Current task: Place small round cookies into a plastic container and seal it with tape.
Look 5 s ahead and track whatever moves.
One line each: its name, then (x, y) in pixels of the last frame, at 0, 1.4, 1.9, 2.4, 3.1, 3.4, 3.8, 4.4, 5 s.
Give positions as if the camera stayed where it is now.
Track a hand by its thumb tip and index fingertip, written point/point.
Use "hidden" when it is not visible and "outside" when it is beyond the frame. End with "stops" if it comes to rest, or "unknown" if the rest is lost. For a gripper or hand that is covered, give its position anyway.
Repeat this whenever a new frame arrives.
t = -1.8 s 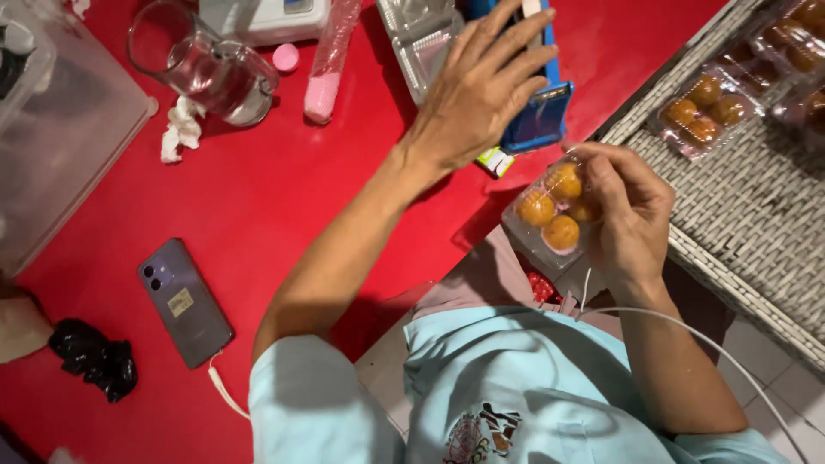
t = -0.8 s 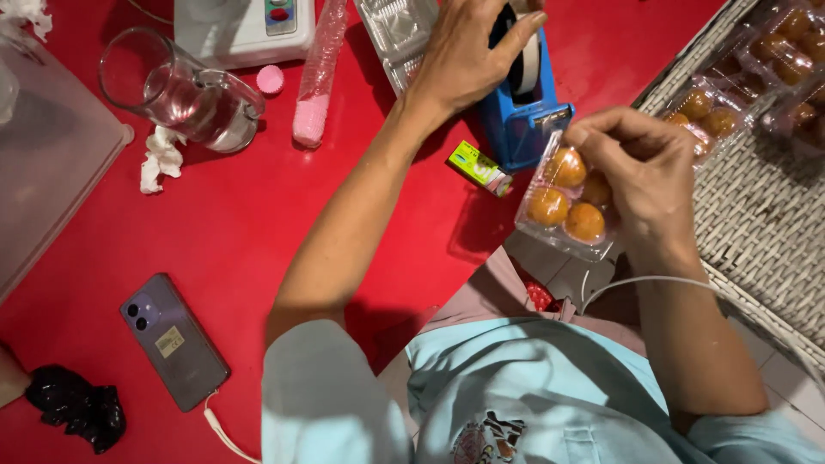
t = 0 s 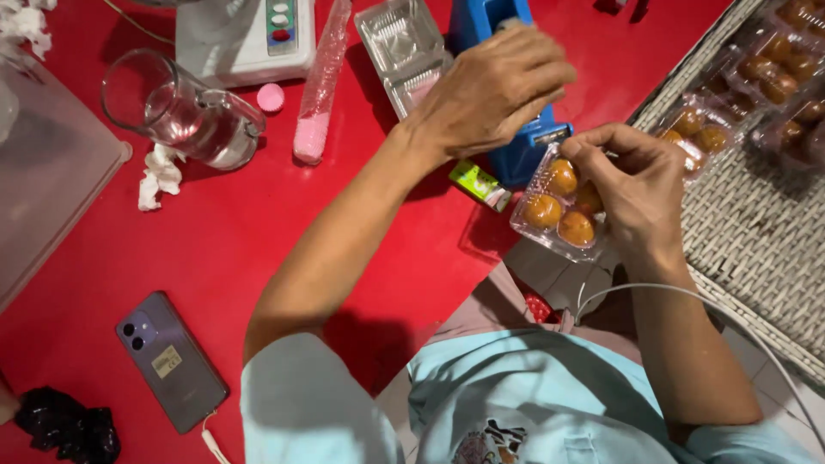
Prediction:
clear plastic container of four round cookies: (563, 205) (562, 188) (585, 169) (631, 200) (643, 227) (677, 236) (796, 226) outside outside
blue tape dispenser: (509, 90) (508, 80) (512, 74) stops
left hand: (539, 83)/(564, 69) (549, 125)/(541, 124) (542, 125)/(537, 124) (627, 211)/(605, 148) (639, 236)/(653, 181) (683, 226)/(681, 177) (736, 258)/(733, 216) (717, 278)/(733, 267) (605, 246)/(616, 233)
right hand: (569, 138)/(568, 147) (570, 140)/(573, 142) (584, 144)/(588, 151) (655, 147)/(654, 153) (692, 182)/(684, 185) (725, 190)/(720, 195) outside outside (633, 137)/(618, 131)

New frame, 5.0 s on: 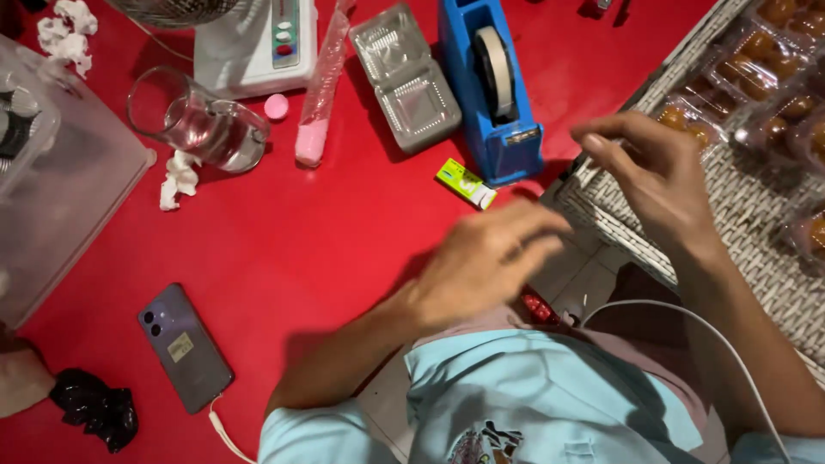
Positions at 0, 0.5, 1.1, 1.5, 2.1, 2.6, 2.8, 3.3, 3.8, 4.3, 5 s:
strip of clear tape: hidden (503, 122) (517, 163) (527, 154) (534, 170) (526, 176) (526, 175) (526, 173) (528, 179) (522, 177) hidden
left hand: (556, 242)/(568, 230) (481, 158)/(485, 139) (505, 175)/(504, 184) (505, 166)/(511, 164) (522, 174)/(522, 170) (515, 174)/(514, 173) (512, 177)/(507, 170) (522, 179)/(517, 180) (523, 184)/(523, 186) (509, 178)/(504, 185) (494, 128)/(513, 87)
right hand: (585, 140)/(576, 134) (503, 110)/(508, 119) (526, 169)/(521, 161) (525, 166)/(530, 156) (546, 155)/(542, 146) (538, 169)/(541, 157) (535, 170)/(534, 165) (534, 164)/(527, 160) (525, 183)/(537, 166) (537, 175)/(541, 163) (529, 152)/(524, 146)

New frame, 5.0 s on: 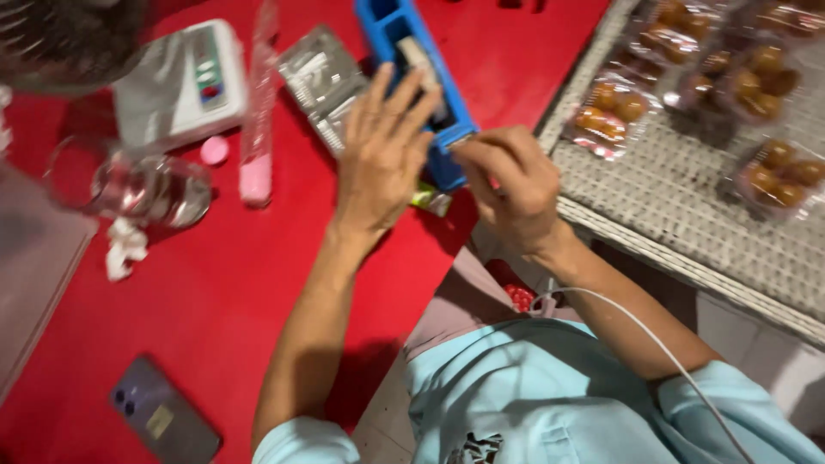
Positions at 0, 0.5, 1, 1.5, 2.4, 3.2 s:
left hand: (432, 133)/(441, 90) (460, 132)/(440, 76) (455, 133)/(438, 74) (408, 122)/(419, 99) (451, 156)/(439, 96) (449, 155)/(456, 125)
right hand: (467, 153)/(461, 149) (476, 170)/(463, 153) (499, 176)/(491, 168) (507, 125)/(508, 126) (450, 113)/(448, 118) (515, 143)/(521, 147)

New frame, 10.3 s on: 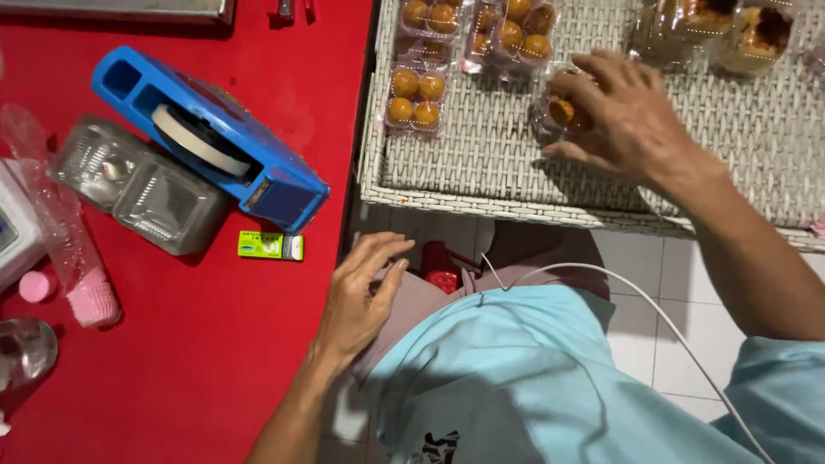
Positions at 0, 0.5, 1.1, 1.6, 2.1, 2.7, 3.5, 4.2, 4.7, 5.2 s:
clear plastic container of four round cookies: (570, 108) (670, 121) hidden hidden hidden hidden hidden hidden hidden hidden
clear plastic container of four round cookies: (526, 30) (526, 30) (518, 32) (443, 203) (325, 280) (301, 274) (270, 282) (308, 283) (321, 283) (324, 283)
strip of clear tape: hidden hidden hidden hidden hidden hidden (312, 257) (380, 293) (374, 280) (369, 276)
left hand: (401, 263)/(413, 244) (411, 270)/(422, 254) (430, 292)/(442, 280) (360, 222)/(417, 230) (295, 277)/(305, 237) (288, 287)/(272, 246) (262, 286)/(241, 281) (306, 285)/(286, 261) (320, 287)/(299, 256) (326, 288)/(303, 259)
right hand: (550, 158)/(551, 79) (657, 174)/(645, 104) (515, 84)/outside (445, 236)/(403, 183) (255, 193)/(257, 168) (223, 191)/(238, 201) (320, 249)/(314, 258) (372, 284)/(375, 290) (378, 269)/(369, 254) (376, 266)/(370, 252)

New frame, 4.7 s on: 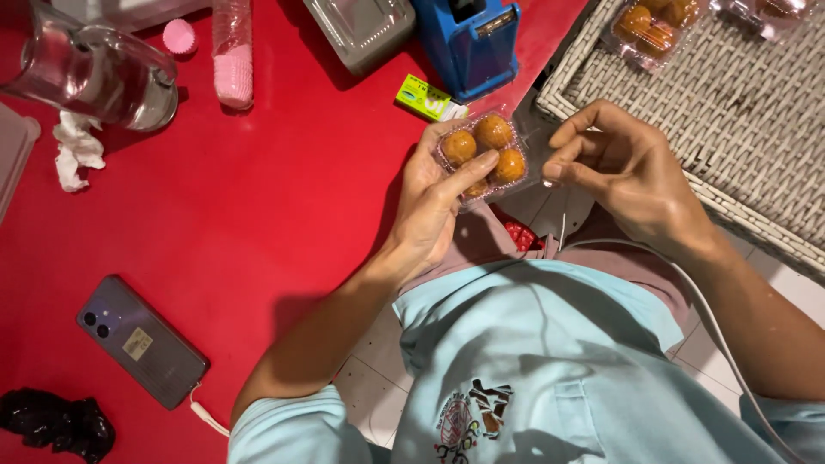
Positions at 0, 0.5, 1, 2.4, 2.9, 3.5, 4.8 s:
left hand: (492, 158)/(471, 122) (496, 163)/(473, 127) (497, 164)/(472, 130) (502, 168)/(478, 129) (504, 171)/(479, 129) (504, 167)/(479, 121) (506, 160)/(484, 119)
right hand: (555, 168)/(557, 148) (555, 165)/(559, 146) (552, 163)/(559, 142) (552, 167)/(560, 147) (555, 169)/(559, 156) (551, 177)/(548, 165) (578, 155)/(554, 150)

